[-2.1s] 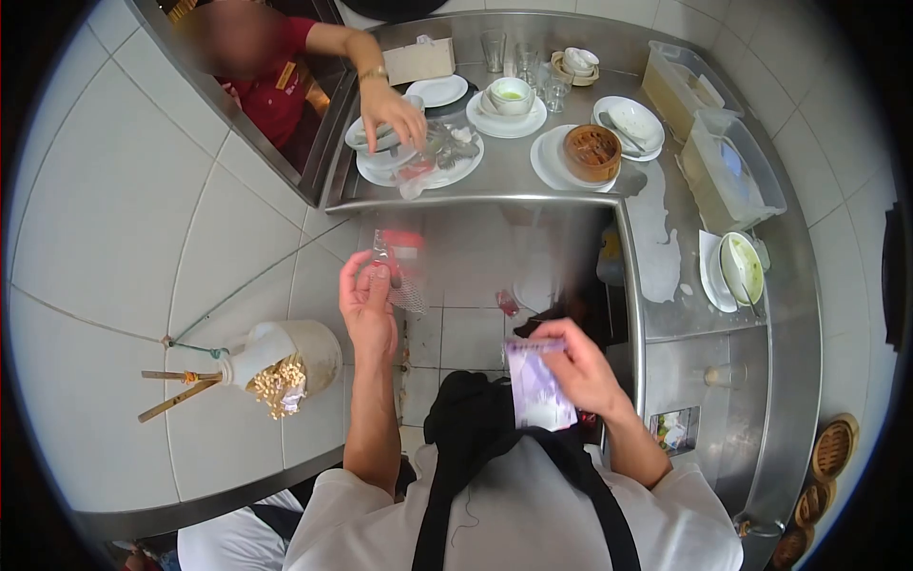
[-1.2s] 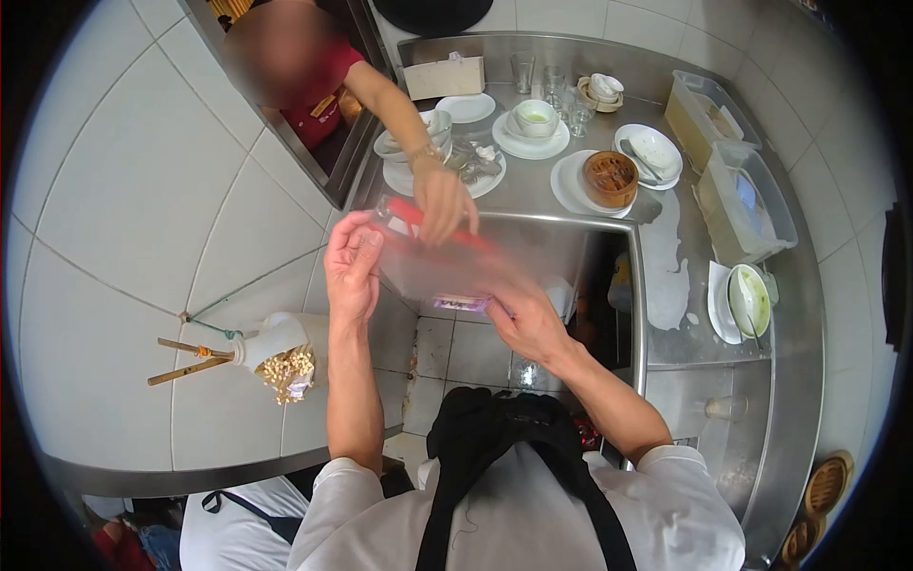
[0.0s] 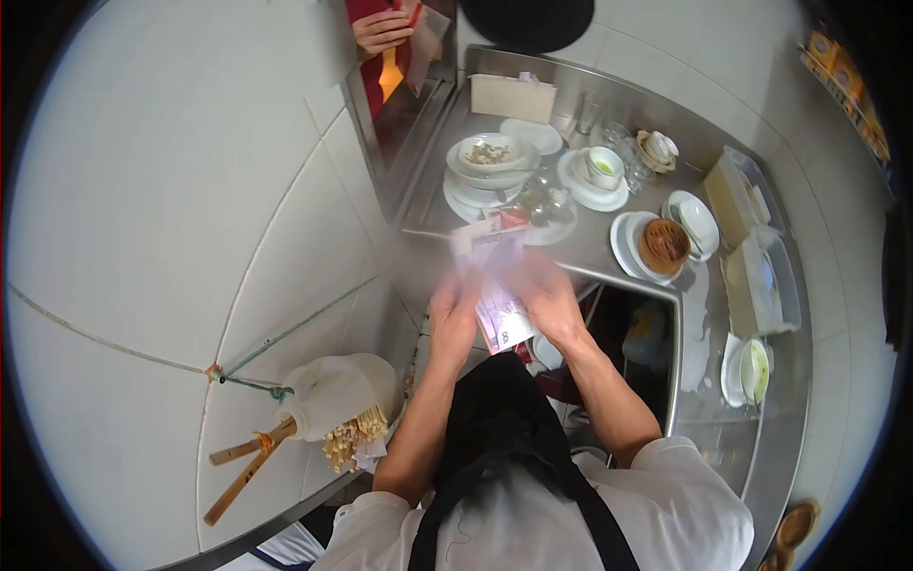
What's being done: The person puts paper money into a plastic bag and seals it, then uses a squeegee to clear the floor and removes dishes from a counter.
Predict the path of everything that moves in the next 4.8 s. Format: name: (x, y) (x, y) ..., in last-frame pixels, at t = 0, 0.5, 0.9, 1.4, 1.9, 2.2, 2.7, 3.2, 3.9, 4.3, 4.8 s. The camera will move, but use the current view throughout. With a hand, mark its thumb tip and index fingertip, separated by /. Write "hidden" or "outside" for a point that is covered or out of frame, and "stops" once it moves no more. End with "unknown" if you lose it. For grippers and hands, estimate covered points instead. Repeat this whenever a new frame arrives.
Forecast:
bunch of paper banknotes: (495, 285) (482, 203) (494, 181) (472, 207) (437, 236) (454, 218) (482, 194) (491, 202) (472, 346) (488, 528) hidden
left hand: (481, 277)/(479, 262) (453, 197)/(447, 194) (476, 177)/(468, 173) (474, 186)/(466, 176) (438, 213)/(424, 197) (406, 214)/(408, 206) (464, 177)/(452, 171) (477, 185)/(456, 179) (456, 355)/(440, 344) (473, 532)/(463, 527) outside
right hand: (508, 270)/(506, 261) (503, 185)/(495, 179) (504, 168)/(494, 161) (484, 186)/(480, 176) (449, 216)/(447, 215) (494, 179)/(495, 174) (497, 181)/(485, 180) (494, 181)/(485, 186) (468, 335)/(449, 333) (491, 537)/(468, 542) (476, 466)/(477, 466)

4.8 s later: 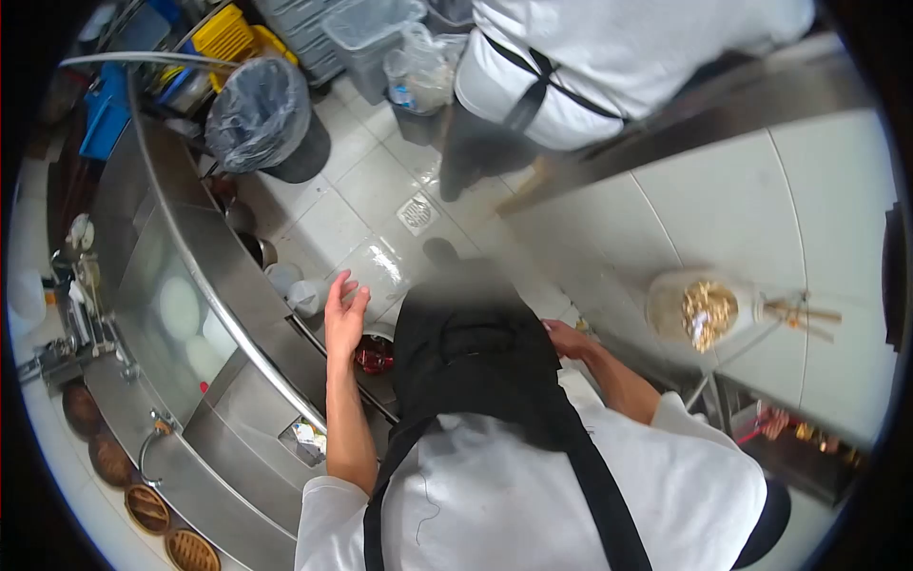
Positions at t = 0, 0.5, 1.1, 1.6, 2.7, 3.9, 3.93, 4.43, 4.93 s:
left hand: (365, 290)/(348, 273) (355, 276)/(340, 266) (305, 262)/(304, 249) (272, 217)/(268, 212) (260, 93)/(265, 89) (233, 172)/(233, 174) (232, 170)/(231, 172) (267, 186)/(268, 192) (252, 158)/(242, 177)
right hand: (537, 339)/(532, 338) (497, 274)/(490, 265) (437, 264)/(439, 270) (413, 193)/(405, 209) (265, 117)/(265, 122) (260, 120)/(263, 127) (257, 120)/(260, 128) (273, 128)/(277, 140) (300, 133)/(310, 141)

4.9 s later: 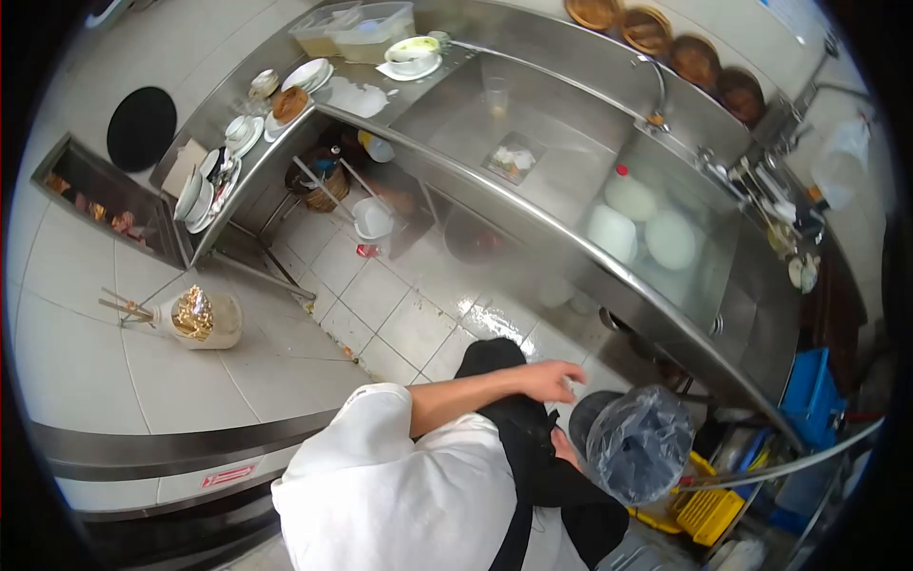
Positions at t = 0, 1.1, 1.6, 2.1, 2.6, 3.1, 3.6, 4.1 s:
left hand: (571, 400)/(583, 381) (422, 337)/(420, 334) (449, 287)/(451, 284) (444, 301)/(439, 302) (423, 359)/(423, 359) (376, 378)/(378, 377) (402, 377)/(404, 381) (443, 377)/(448, 379)
right hand: (551, 434)/(545, 428) (657, 188)/(650, 194) (673, 141)/(674, 146) (651, 138)/(649, 137) (605, 101)/(602, 100) (508, 40)/(511, 41) (390, 74)/(395, 69) (259, 158)/(254, 158)

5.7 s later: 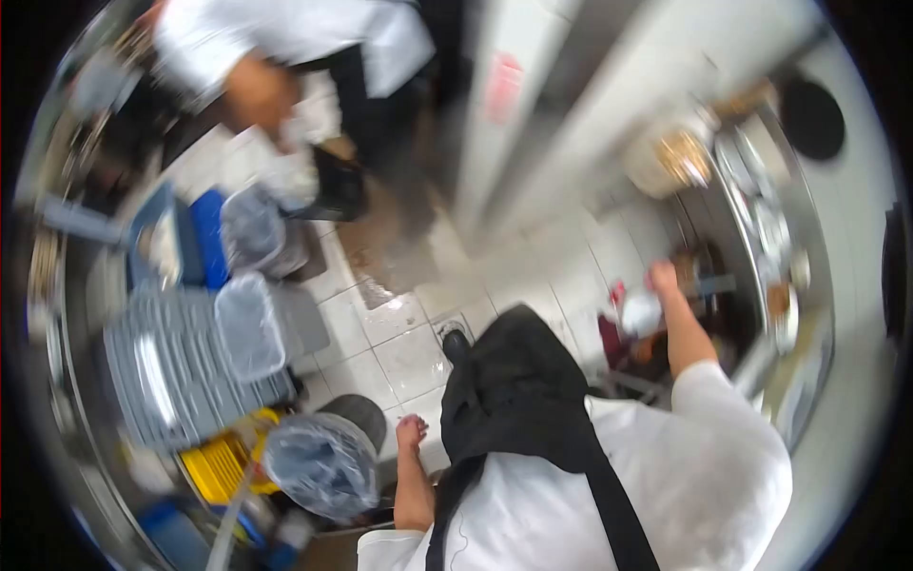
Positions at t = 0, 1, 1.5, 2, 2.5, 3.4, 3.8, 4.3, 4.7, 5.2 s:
dark red floor squeegee: (631, 331) (631, 331) (631, 331) (631, 331) (639, 320) (655, 295) (670, 230) (658, 193) (660, 233) (611, 243)
left hand: (415, 418)/(417, 415) (509, 297)/(505, 291) (532, 261)/(529, 259) (755, 243)/(764, 243) (753, 250)/(755, 248) (663, 282)/(673, 274) (495, 294)/(485, 290) (492, 322)/(485, 325) (494, 304)/(486, 306) (515, 291)/(507, 289)
right hand: (650, 268)/(645, 273) (653, 340)/(648, 343) (580, 405)/(573, 410) (648, 327)/(645, 326) (667, 323)/(665, 323) (657, 316)/(652, 317) (657, 256)/(651, 258) (641, 216)/(640, 218) (654, 280)/(656, 280) (597, 289)/(601, 284)

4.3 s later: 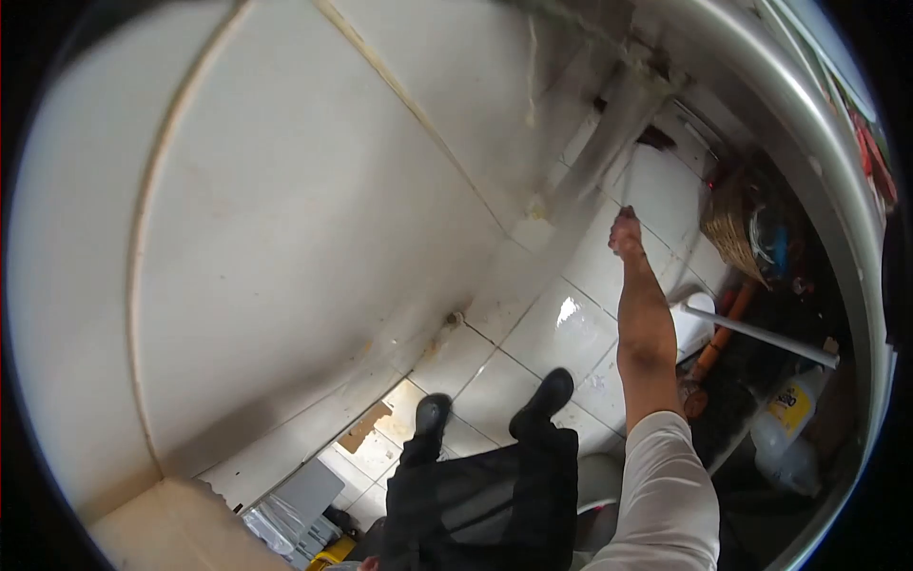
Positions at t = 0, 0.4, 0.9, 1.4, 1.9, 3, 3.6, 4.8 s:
dark red floor squeegee: (632, 143) (668, 252) (563, 338) (506, 389) (485, 402) (471, 489) (424, 513) (596, 431)
left hand: (380, 552)/(380, 550) (370, 540)/(371, 534) (373, 539)/(372, 530) (313, 521)/(314, 515) (332, 545)/(334, 541) (298, 539)/(301, 535) (281, 528)/(283, 523) unknown
right hand: (620, 209)/(618, 216) (664, 385)/(673, 368) (530, 469)/(542, 449) (465, 480)/(483, 459) (452, 488)/(464, 472) (438, 536)/(456, 527) (389, 548)/(399, 540) (554, 513)/(567, 498)

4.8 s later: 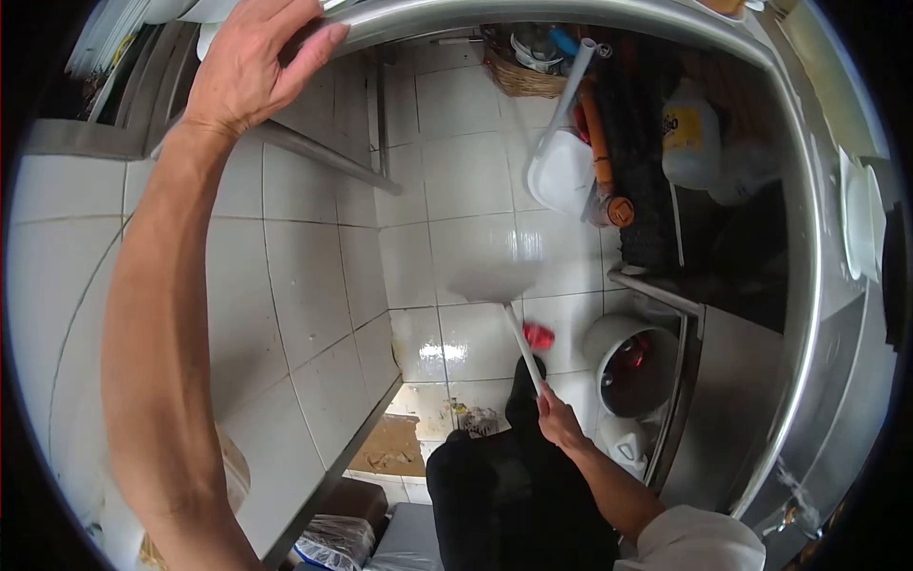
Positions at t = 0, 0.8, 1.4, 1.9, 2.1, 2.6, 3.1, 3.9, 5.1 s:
dark red floor squeegee: (502, 297) (445, 141) (411, 76) (415, 127) (439, 177) (550, 328) (580, 307) (578, 277) (582, 311)
platter stacked with dirty bowls and cutlery: outside outside outside outside outside outside (353, 3) outside outside
bamboo steamer on white plates: outside outside outside outside outside outside outside outside (827, 122)
left hand: (329, 31)/(320, 11) (283, 10)/(275, 26) (279, 8)/(269, 36) (276, 12)/(261, 33) (236, 22)/(231, 32) (187, 42)/(220, 27) (246, 13)/(269, 3) outside outside
right hand: (538, 391)/(540, 370) (471, 260)/(478, 240) (429, 145)/(434, 128) (431, 161)/(434, 145) (500, 273)/(498, 248) (580, 434)/(582, 425) (578, 435)/(580, 423) (556, 396)/(556, 389) (544, 410)/(545, 404)

